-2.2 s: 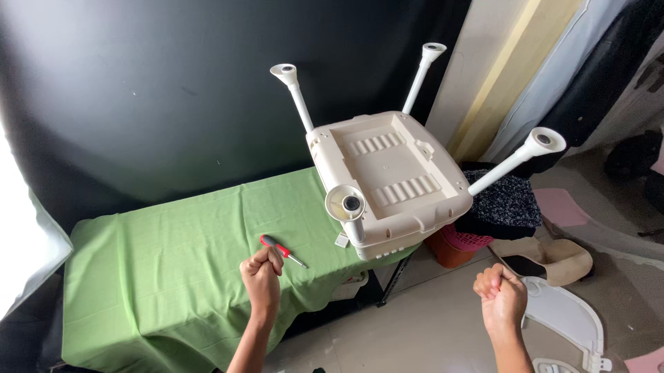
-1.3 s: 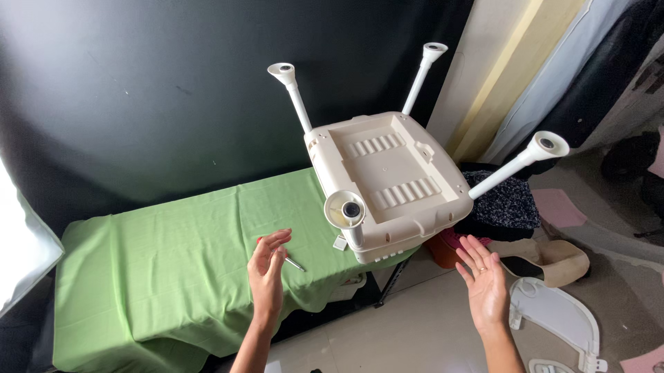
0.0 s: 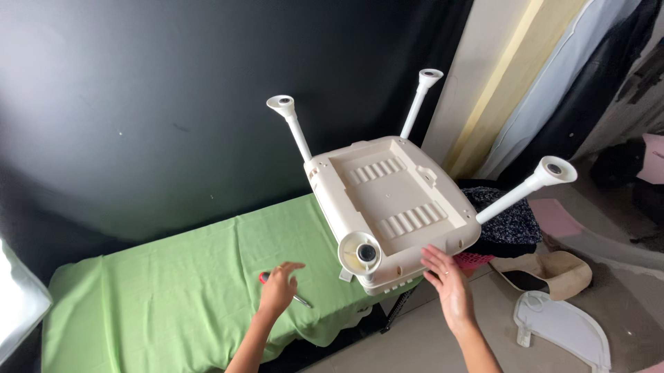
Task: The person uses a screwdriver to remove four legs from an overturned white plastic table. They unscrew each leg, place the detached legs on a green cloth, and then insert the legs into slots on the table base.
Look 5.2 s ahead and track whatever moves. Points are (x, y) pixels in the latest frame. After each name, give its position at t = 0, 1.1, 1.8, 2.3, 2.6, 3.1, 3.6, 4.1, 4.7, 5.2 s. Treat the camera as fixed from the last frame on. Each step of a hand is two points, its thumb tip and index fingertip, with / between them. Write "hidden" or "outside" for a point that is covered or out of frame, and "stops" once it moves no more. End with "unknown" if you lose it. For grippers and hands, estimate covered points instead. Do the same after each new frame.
red and black screwdriver: (294, 296) (305, 289) (351, 322) (355, 316) (356, 312) (355, 313) (356, 310) (354, 312) (356, 305) (358, 316)
left hand: (293, 280)/(301, 266) (303, 301)/(306, 289) (357, 323)/(352, 306) (360, 322)/(354, 305) (358, 321)/(353, 304) (358, 321)/(353, 304) (357, 316)/(353, 303) (358, 318)/(353, 303) (358, 317)/(355, 304) (366, 317)/(357, 301)
right hand: (450, 259)/(429, 247) (396, 279)/(395, 257) (366, 295)/(362, 268) (366, 295)/(364, 279) (363, 292)/(363, 278) (361, 293)/(361, 276) (358, 289)/(359, 272) (355, 283)/(354, 275) (354, 277)/(354, 263) (355, 269)/(356, 259)

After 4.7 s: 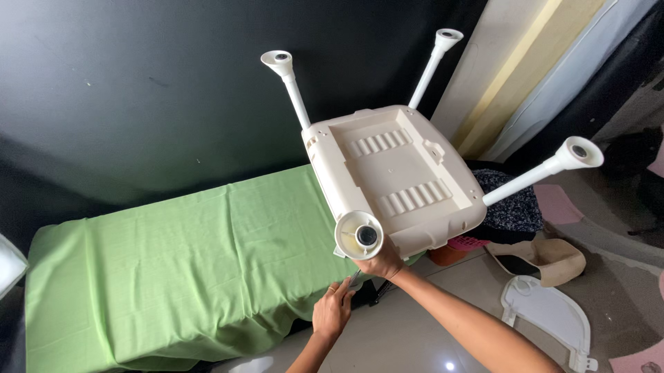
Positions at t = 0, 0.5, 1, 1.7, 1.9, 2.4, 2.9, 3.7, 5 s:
red and black screwdriver: (351, 283) (351, 293) (296, 282) (288, 267) stops
white leg with flared foot: (361, 245) (361, 245) (361, 245) (357, 250) (359, 244) (360, 243) (357, 244) (358, 241) (312, 265)
left hand: (351, 294)/(348, 280) (359, 294)/(351, 278) (310, 282)/(312, 265) (365, 272)/(356, 241) (365, 260)/(363, 246) (366, 258)/(362, 243) (371, 259)/(358, 245) (374, 255)/(357, 236) (338, 254)/(324, 260)
right hand: (350, 253)/(351, 240) (352, 246)/(353, 236) (345, 267)/(347, 246) (361, 278)/(356, 248) (366, 277)/(360, 248) stops

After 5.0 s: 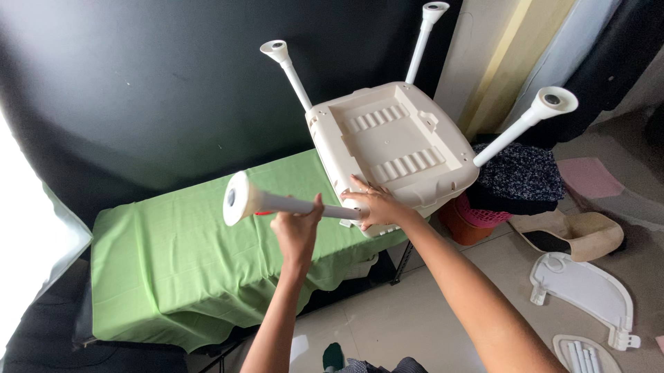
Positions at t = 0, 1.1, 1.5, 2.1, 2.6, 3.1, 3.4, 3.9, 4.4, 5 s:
red and black screwdriver: (265, 213) (265, 213) (265, 213) (265, 213) (240, 172) (240, 183) (233, 162) (264, 107) (560, 189) (637, 199)
white leg with flared foot: (296, 206) (267, 210) (270, 181) (303, 189) (305, 199) (303, 192) (308, 190) (327, 240) stops
left hand: (321, 198)/(310, 205) (286, 204)/(255, 186) (275, 176)/(267, 171) (292, 212)/(290, 203) (276, 219)/(279, 206) (275, 236)/(268, 230) (287, 221)/(282, 222) (314, 199)/(310, 196) (458, 240)/(455, 233) (489, 167)/(484, 140)
right hand: (365, 234)/(341, 196) (360, 230)/(341, 192) (309, 246)/(311, 208) (314, 230)/(319, 224) (313, 234)/(319, 230) (318, 236)/(326, 225) (316, 238)/(330, 220) (325, 227)/(319, 231) (456, 227)/(443, 219) (494, 240)/(496, 238)

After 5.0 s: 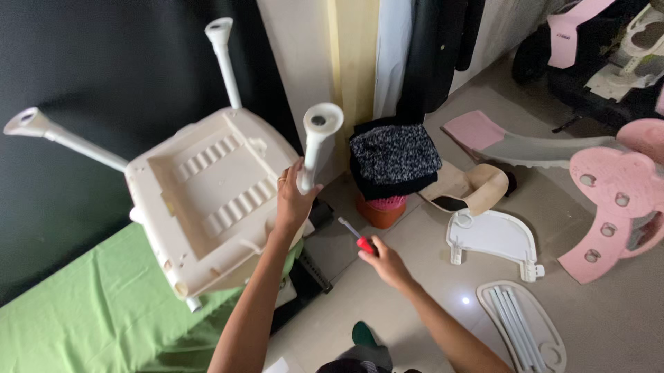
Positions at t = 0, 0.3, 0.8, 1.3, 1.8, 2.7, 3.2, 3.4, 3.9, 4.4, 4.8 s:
red and black screwdriver: (363, 242) (351, 212) (349, 195) (350, 189) (350, 189) (351, 192) (332, 158) (329, 166) (329, 166) (333, 180) (334, 164)
white leg with flared foot: (312, 153) (312, 153) (312, 153) (312, 153) (312, 153) (312, 153) (319, 144) (318, 145) (317, 129) (342, 108) (311, 98)
left hand: (318, 186)/(301, 161) (326, 161)/(315, 165) (327, 160)/(318, 169) (327, 160)/(320, 172) (332, 166)/(319, 166) (325, 180)/(317, 170) (319, 176)/(313, 163) (320, 175)/(314, 166) (325, 165)/(311, 151) (351, 141)/(326, 130) (333, 126)/(308, 124)
right hand: (359, 250)/(365, 245) (348, 226)/(353, 215) (344, 215)/(338, 202) (345, 211)/(339, 199) (345, 211)/(338, 199) (349, 212)/(347, 203) (314, 178)/(319, 179) stops

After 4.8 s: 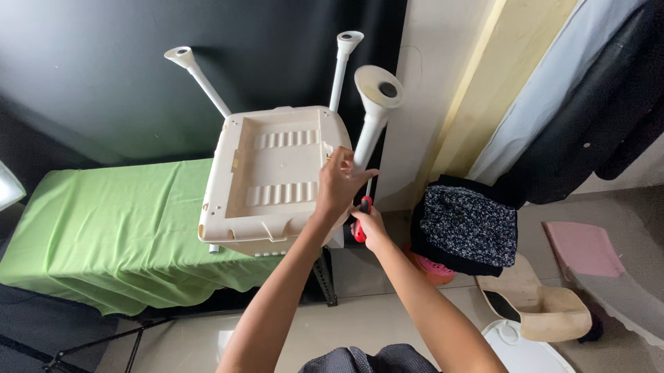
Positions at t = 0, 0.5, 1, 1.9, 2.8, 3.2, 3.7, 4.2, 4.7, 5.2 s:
red and black screwdriver: (365, 205) (356, 231) (367, 203) (364, 201) (370, 175) (312, 200) (236, 192) (203, 178) (190, 169) (188, 147)
white leg with flared foot: (367, 140) (411, 168) (413, 173) (403, 218) (376, 117) (290, 147) (170, 188) (213, 196) (218, 199) (221, 209)
left hand: (378, 173)/(356, 160) (391, 199)/(387, 171) (331, 237)/(328, 191) (332, 235)/(327, 192) (349, 230)/(335, 185) (308, 226)/(299, 198) (187, 237)/(184, 236) (212, 236)/(203, 230) (212, 236)/(200, 227) (183, 151)/(195, 147)
right hand: (351, 209)/(355, 209) (347, 210)/(351, 210) (345, 209)/(348, 197) (344, 216)/(346, 203) (346, 184)/(347, 179) (299, 210)/(302, 210) (228, 188)/(227, 200) (197, 176)/(198, 184) (183, 169)/(190, 169) (192, 141)/(199, 143)

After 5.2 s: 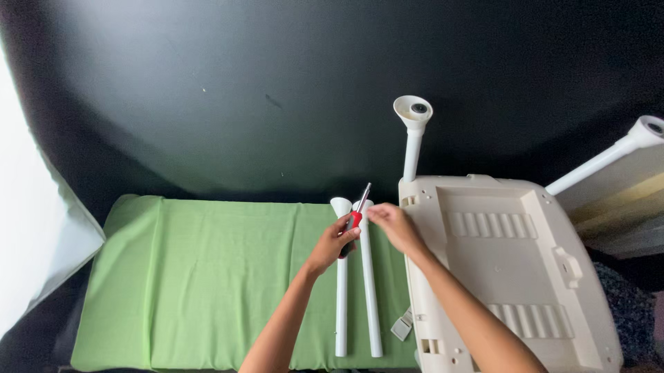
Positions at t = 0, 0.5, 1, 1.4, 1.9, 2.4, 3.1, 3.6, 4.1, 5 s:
red and black screwdriver: (355, 218) (364, 195) (378, 198) (372, 199) (373, 198) (374, 197) (377, 200) stops
left hand: (358, 228)/(357, 214) (358, 203)/(365, 190) (371, 204)/(378, 193) (366, 203)/(376, 194) (366, 202)/(377, 193) (368, 202)/(377, 194) (369, 204)/(378, 196) (370, 206)/(380, 199) stops
right hand: (369, 214)/(369, 212) (401, 176)/(410, 171) (402, 175)/(410, 172) (403, 180)/(409, 176) (399, 181)/(405, 176) (398, 184)/(405, 177) (397, 177)/(404, 177) (400, 176)/(406, 176) (401, 175)/(406, 176) (399, 176)/(408, 181)

